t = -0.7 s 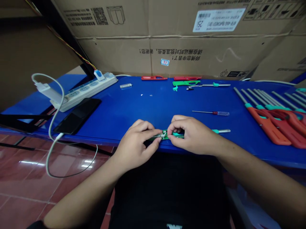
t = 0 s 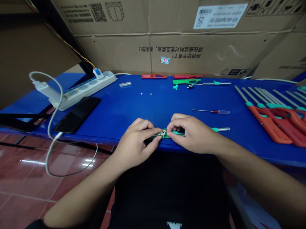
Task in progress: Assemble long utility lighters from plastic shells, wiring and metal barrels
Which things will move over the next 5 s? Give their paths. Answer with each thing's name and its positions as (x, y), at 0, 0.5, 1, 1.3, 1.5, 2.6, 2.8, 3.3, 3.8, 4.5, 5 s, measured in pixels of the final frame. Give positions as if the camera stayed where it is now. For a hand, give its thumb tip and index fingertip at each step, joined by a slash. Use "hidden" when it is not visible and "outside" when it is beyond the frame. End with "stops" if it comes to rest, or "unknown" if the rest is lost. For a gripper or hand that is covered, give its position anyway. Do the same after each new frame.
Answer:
left hand: (160, 138)/(165, 132) (161, 138)/(165, 132) (162, 138)/(165, 131) (162, 137)/(166, 131) (162, 137)/(164, 132) (164, 132)/(167, 131) (165, 133)/(166, 132) (159, 125)/(158, 124) (157, 127)/(158, 130) (163, 130)/(159, 130) (163, 128)/(157, 129)
right hand: (169, 134)/(169, 137) (169, 134)/(169, 137) (169, 133)/(169, 136) (179, 130)/(176, 129) (195, 135)/(192, 129) (208, 135)/(203, 133) (208, 135)/(204, 133) (208, 135)/(204, 133) (208, 135)/(205, 133) (208, 134)/(204, 133) (207, 135)/(202, 129)

